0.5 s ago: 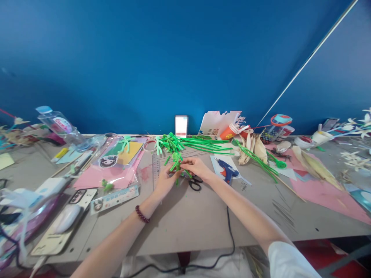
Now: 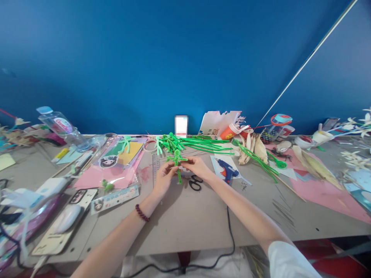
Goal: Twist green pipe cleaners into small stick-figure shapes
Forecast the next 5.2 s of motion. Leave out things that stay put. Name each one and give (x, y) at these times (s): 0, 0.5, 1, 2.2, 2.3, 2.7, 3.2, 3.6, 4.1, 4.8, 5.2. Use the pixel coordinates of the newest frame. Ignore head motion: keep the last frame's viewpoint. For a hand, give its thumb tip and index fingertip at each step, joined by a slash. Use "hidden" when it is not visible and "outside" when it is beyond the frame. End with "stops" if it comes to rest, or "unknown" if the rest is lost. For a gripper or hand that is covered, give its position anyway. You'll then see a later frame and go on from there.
right hand: (181, 164)/(179, 163) (182, 166)/(179, 164) (181, 165)/(179, 162) (180, 164)/(181, 167) (180, 165)/(180, 168) (179, 167)/(179, 168) (178, 167)/(178, 168) (179, 168)/(178, 163) (179, 166)/(180, 157) (181, 166)/(180, 153) (182, 165)/(181, 154)

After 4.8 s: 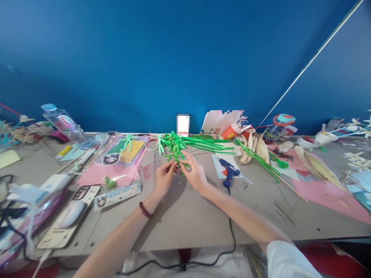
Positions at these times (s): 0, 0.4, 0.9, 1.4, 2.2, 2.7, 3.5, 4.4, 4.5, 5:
right hand: (182, 165)/(182, 151) (184, 164)/(182, 152) (181, 165)/(183, 157) (183, 165)/(183, 155) (185, 162)/(181, 158) (183, 160)/(179, 161) (182, 161)/(181, 160) (180, 163)/(180, 162) (181, 162)/(180, 163) (181, 164)/(179, 165)

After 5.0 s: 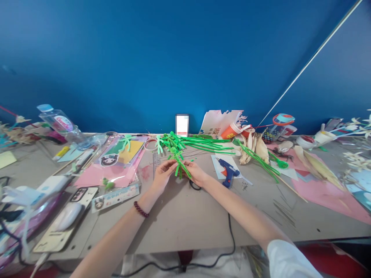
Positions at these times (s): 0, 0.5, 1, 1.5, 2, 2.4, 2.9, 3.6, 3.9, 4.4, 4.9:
right hand: (180, 165)/(178, 166) (181, 162)/(180, 162) (179, 167)/(177, 163) (180, 165)/(179, 166) (180, 164)/(180, 166) (186, 160)/(180, 160) (180, 167)/(176, 164) (180, 167)/(180, 167) (181, 164)/(184, 171) (187, 156)/(182, 155) (177, 170)/(179, 171)

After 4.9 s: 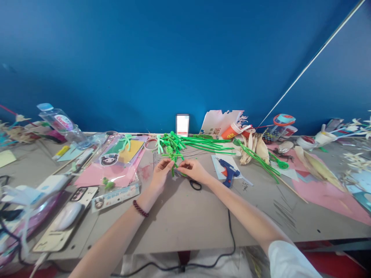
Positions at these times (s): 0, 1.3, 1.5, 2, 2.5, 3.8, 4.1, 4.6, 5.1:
left hand: (173, 163)/(171, 161) (179, 166)/(179, 165) (178, 166)/(179, 167) (179, 166)/(178, 168) (179, 166)/(178, 167) (176, 164)/(173, 156) (176, 164)/(175, 163) (177, 166)/(178, 164) (177, 165)/(177, 166)
right hand: (178, 170)/(179, 171) (184, 160)/(182, 158) (183, 161)/(178, 158) (184, 160)/(184, 164) (184, 163)/(183, 169) (184, 162)/(187, 168) (185, 159)/(188, 167) (186, 160)/(186, 166) (183, 165)/(183, 167)

